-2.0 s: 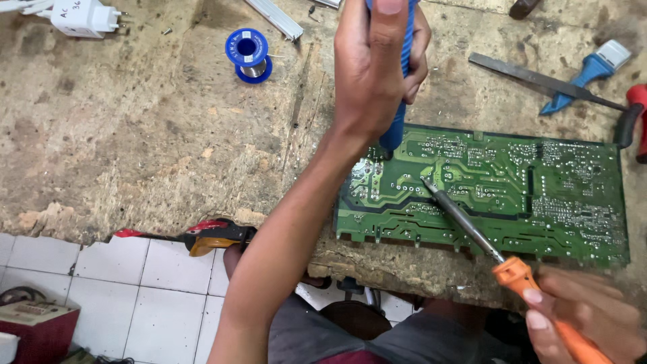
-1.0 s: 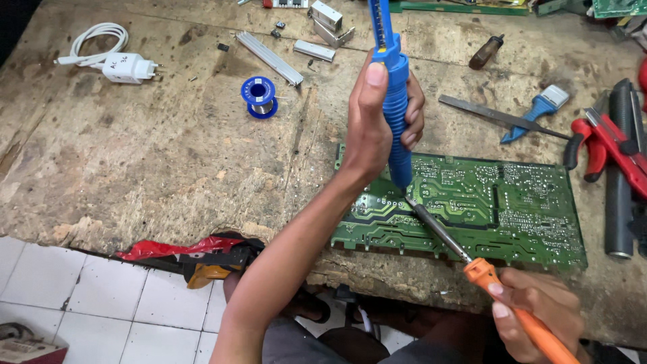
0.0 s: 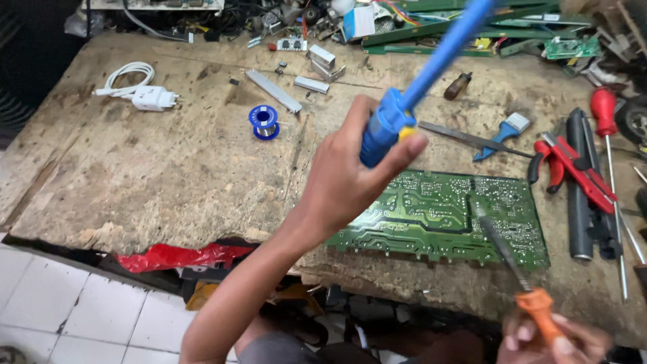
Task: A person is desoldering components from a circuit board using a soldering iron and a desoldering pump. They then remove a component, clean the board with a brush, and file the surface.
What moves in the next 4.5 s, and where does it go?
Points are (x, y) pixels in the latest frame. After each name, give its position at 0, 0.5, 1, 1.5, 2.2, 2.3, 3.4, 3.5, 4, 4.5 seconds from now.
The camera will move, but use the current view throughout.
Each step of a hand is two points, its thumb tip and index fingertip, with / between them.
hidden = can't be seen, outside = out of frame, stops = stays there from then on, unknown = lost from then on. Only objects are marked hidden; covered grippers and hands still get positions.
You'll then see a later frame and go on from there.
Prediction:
orange-handled soldering iron: (535, 302) (559, 314) (485, 346) (619, 286) (433, 267) stops
blue desoldering pump: (392, 116) (383, 356) outside (405, 212) (356, 121) (353, 121) (352, 124) (353, 124) (358, 115) (360, 111)
left hand: (416, 157)/(394, 145) (367, 344)/(366, 343) outside (411, 239)/(395, 213) (373, 129)/(370, 138) (370, 129)/(369, 136) (367, 137)/(365, 143) (367, 135)/(367, 141) (371, 123)/(375, 126) (373, 117)/(378, 120)
right hand: (558, 343)/(559, 326) (585, 355)/(566, 357) (487, 348)/(482, 340) (618, 321)/(614, 317) (450, 289)/(452, 284) (448, 290)/(450, 286) (454, 290)/(457, 288) (455, 290)/(456, 288) (445, 292)/(446, 293) (443, 293)/(447, 296)

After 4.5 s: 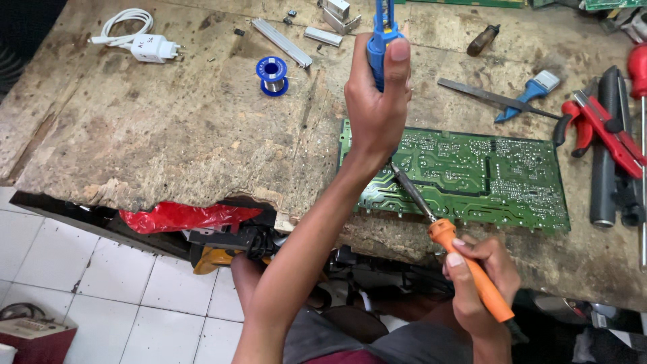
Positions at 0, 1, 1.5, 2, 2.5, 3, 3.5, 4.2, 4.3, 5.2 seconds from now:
green and brown circuit board: (452, 176) (452, 176) (452, 176) (452, 176) (452, 176) (457, 178) (462, 135) (489, 96) (491, 94) (464, 88)
orange-handled soldering iron: (443, 232) (580, 249) outside outside outside hidden hidden hidden hidden hidden
blue desoldering pump: (382, 45) (294, 28) (285, 121) (291, 133) (298, 137) (294, 139) (294, 151) (293, 141) stops
left hand: (399, 48)/(401, 60) (329, 38)/(294, 38) (306, 137)/(294, 110) (308, 144)/(295, 130) (322, 147)/(309, 132) (312, 158)/(300, 144) (331, 153)/(322, 118) (398, 73)/(387, 47) (402, 73)/(386, 46) (394, 51)/(380, 37)
right hand: (455, 254)/(458, 257) (605, 288)/(609, 270) outside outside outside (470, 221)/(466, 204) (524, 117)/(525, 105) (401, 133)/(436, 136) (397, 133)/(433, 137) (450, 107)/(455, 116)

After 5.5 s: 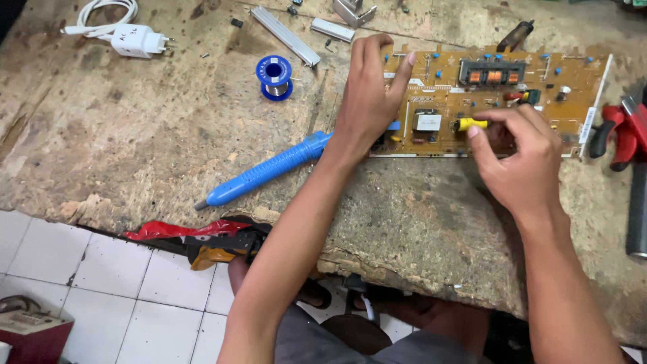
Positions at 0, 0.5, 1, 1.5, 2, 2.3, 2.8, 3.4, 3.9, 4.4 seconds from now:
green and brown circuit board: (485, 105) (484, 102) (483, 101) (489, 101) (488, 92) (491, 89) (482, 88) (483, 86) (480, 88) (490, 88)
left hand: (413, 54)/(392, 40) (421, 63)/(396, 39) (421, 66)/(399, 40) (422, 64)/(399, 40) (421, 69)/(404, 38) (423, 68)/(405, 38) (418, 66)/(399, 37) stops
right hand: (474, 126)/(480, 117) (430, 134)/(434, 107) (429, 132)/(437, 113) (427, 134)/(428, 111) (444, 119)/(439, 109) (438, 120)/(441, 108) (429, 122)/(435, 99) (436, 112)/(435, 100) (439, 118)/(437, 97) (444, 113)/(437, 95)

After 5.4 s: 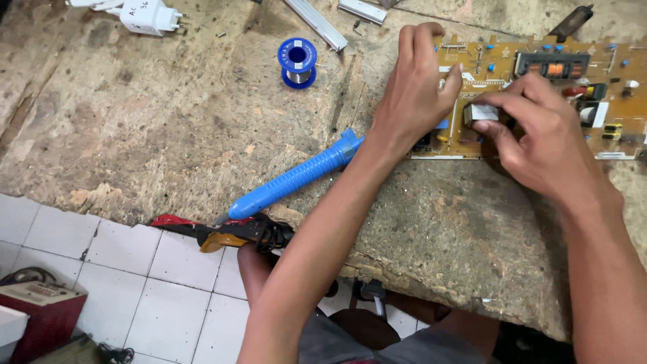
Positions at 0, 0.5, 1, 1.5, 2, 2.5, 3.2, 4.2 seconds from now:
green and brown circuit board: (531, 101) (536, 105) (557, 100) (552, 101) (556, 99) (557, 99) (562, 103) (556, 104)
left hand: (460, 67)/(443, 38) (463, 69)/(447, 38) (472, 68)/(457, 35) (471, 67)/(457, 33) (471, 67)/(456, 32) (471, 66)/(456, 34) (481, 72)/(462, 41) (479, 72)/(459, 40)
right hand: (479, 123)/(479, 97) (483, 123)/(477, 103) (462, 125)/(515, 127) (476, 119)/(512, 131) (468, 118)/(508, 127) (457, 127)/(510, 129) (482, 120)/(512, 138) (478, 120)/(509, 126)

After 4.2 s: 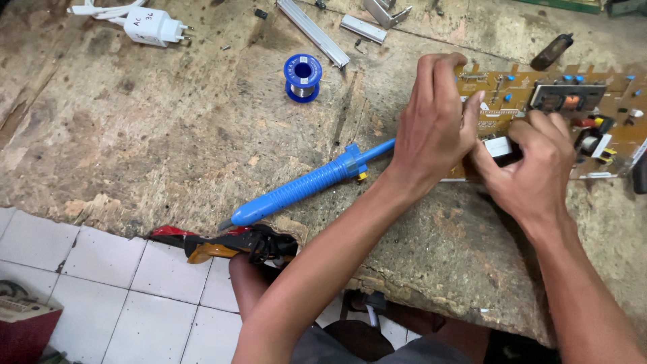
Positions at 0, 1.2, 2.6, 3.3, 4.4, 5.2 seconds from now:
green and brown circuit board: (551, 125) (557, 109) (622, 163) (614, 155) (581, 204) (539, 194)
left hand: (479, 93)/(462, 63) (501, 105)/(490, 69) (503, 160)/(496, 144) (502, 153)/(497, 143) (472, 254)/(458, 205) (478, 83)/(485, 75)
right hand: (476, 136)/(504, 143) (489, 151)/(515, 140) (488, 241)/(506, 221) (509, 284)/(486, 228) (526, 263)/(543, 135) (543, 150)/(528, 131)

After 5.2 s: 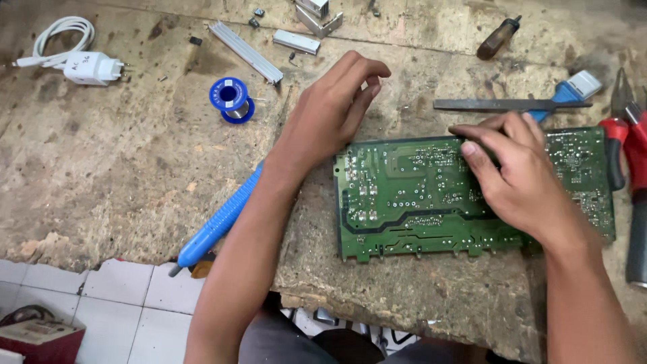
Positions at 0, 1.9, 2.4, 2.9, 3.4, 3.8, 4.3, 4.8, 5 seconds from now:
green and brown circuit board: (473, 194) (494, 204) (487, 203) (482, 201) (480, 209) (485, 209) stops
orange-handled soldering iron: hidden hidden hidden hidden (495, 355) (483, 346) (467, 343) stops
left hand: (379, 88)/(384, 79) (415, 230)/(447, 200) (414, 224)/(448, 200) (419, 221)/(454, 196) (425, 194)/(452, 198) (428, 193)/(449, 207) (429, 190)/(453, 202) (429, 188)/(450, 207) (430, 180)/(459, 182)

